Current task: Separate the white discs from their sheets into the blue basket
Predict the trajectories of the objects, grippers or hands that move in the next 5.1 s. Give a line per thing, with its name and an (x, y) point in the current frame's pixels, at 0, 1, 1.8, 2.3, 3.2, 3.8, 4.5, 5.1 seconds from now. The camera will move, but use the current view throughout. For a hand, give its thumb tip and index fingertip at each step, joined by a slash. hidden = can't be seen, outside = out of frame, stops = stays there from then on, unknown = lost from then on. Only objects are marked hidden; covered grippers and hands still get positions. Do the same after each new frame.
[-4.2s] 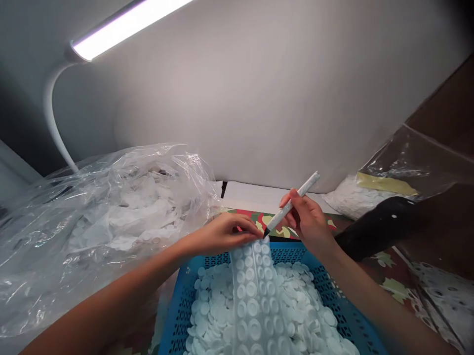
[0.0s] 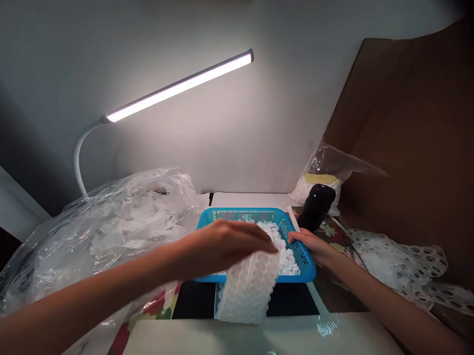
blue plastic basket of white discs: (253, 246) (252, 256) (252, 257) (240, 253) stops
translucent sheet of white discs: (248, 283) (238, 250) (238, 250) (236, 249) (239, 250) stops
white craft knife with dark tip: (294, 222) (292, 221) (288, 221) (259, 262) (236, 196) (236, 198) (235, 204) (239, 195)
left hand: (257, 249)/(280, 256) (238, 204)/(240, 198) (235, 205)/(239, 208) (235, 205)/(238, 206) (229, 209)/(231, 209) stops
right hand: (283, 234)/(284, 237) (288, 239)/(291, 238) (279, 228)/(285, 230) (247, 260)/(252, 259) (219, 204)/(225, 207) (223, 208)/(224, 209) (222, 212)/(224, 214) (226, 203)/(229, 208)

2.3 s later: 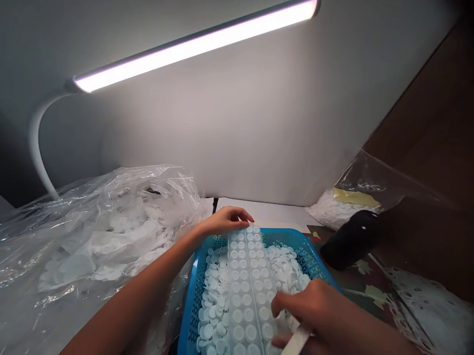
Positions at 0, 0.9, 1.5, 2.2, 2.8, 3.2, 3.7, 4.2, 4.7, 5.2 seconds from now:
white craft knife with dark tip: (298, 340) (258, 218) (257, 219) (254, 226) (261, 215) (255, 217) (266, 204) (257, 213) (270, 209) (264, 219)
left hand: (251, 225)/(253, 225) (241, 228)/(243, 227) stops
right hand: (278, 335)/(282, 326) (234, 227)/(240, 231) (237, 232)/(238, 233) (235, 236)/(236, 238) (242, 226)/(244, 231) (239, 230)/(245, 235) (248, 214)/(254, 225) (242, 224)/(250, 232) (250, 221)/(254, 229) (245, 230)/(248, 235)

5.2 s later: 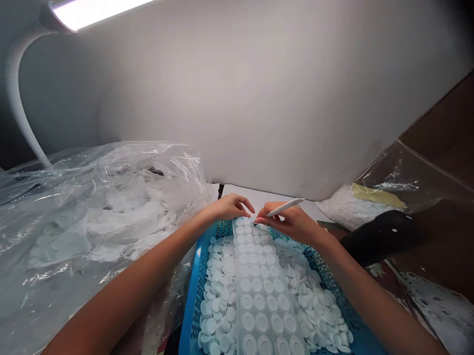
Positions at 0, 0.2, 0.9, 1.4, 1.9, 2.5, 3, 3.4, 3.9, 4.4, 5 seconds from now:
white craft knife with dark tip: (278, 210) (275, 208) (282, 205) (293, 197) (281, 207) (295, 200) (275, 213) (274, 212) (277, 208) (274, 215) (287, 206)
right hand: (257, 220)/(259, 225) (257, 218)/(261, 225) (263, 215)/(268, 223) (269, 207)/(274, 220) (261, 219)/(269, 229) (271, 208)/(274, 223) (255, 225)/(262, 233) (257, 220)/(264, 231) (256, 216)/(258, 229) (252, 225)/(254, 233) (263, 212)/(261, 222)

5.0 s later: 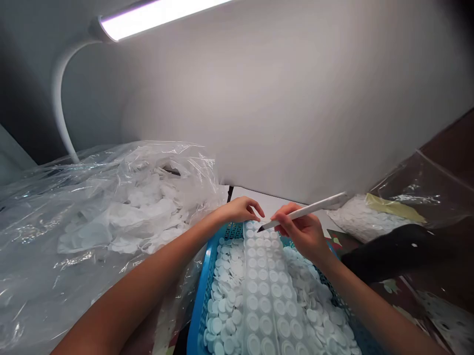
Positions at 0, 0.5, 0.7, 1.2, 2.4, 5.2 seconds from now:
blue plastic basket of white discs: (272, 301) (272, 301) (272, 301) (272, 301) (272, 301) (280, 277)
white craft knife with dark tip: (302, 212) (284, 222) (283, 226) (274, 228) (290, 221) outside
right hand: (277, 216)/(274, 226) (263, 229)/(261, 236) (261, 232)/(259, 237) (256, 233)/(254, 237) (265, 225)/(260, 230) outside

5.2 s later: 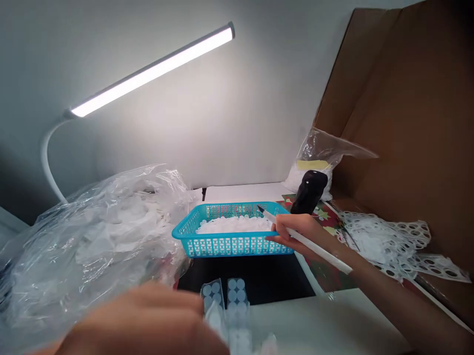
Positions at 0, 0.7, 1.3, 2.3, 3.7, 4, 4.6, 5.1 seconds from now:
blue plastic basket of white discs: (236, 232) (236, 257) (241, 265) stops
translucent sheet of white discs: hidden (241, 350) (228, 253) (227, 264) (233, 256) stops
white craft knife with dark tip: (304, 240) (306, 302) (283, 322) (270, 285) (225, 188) (223, 194) (223, 198) (222, 203)
right hand: (273, 236)/(290, 241) (281, 292)/(293, 302) (259, 295)/(255, 304) (269, 298)/(263, 304) (214, 197)/(214, 200) (212, 207)/(214, 212) (211, 210)/(212, 216) (209, 216)/(212, 221)

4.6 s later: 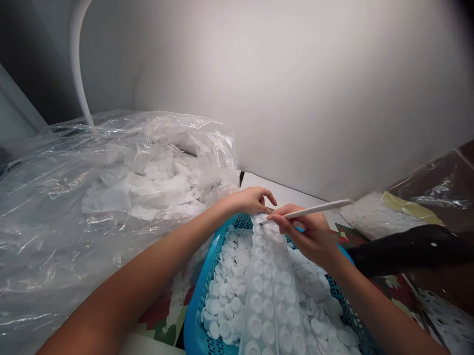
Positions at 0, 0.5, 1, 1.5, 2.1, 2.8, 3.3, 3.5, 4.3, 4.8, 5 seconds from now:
white craft knife with dark tip: (306, 211) (300, 217) (285, 222) (307, 213) (327, 205) (276, 222) (303, 214) (280, 222) (306, 219) (263, 235) (320, 213)
right hand: (276, 219)/(271, 225) (272, 228)/(271, 234) (266, 233)/(265, 238) (278, 224)/(279, 235) (292, 216)/(289, 230) (267, 235)/(277, 245) (281, 226)/(291, 240) (269, 235)/(282, 243) (285, 233)/(290, 248) (266, 249)/(290, 258) (290, 229)/(298, 246)

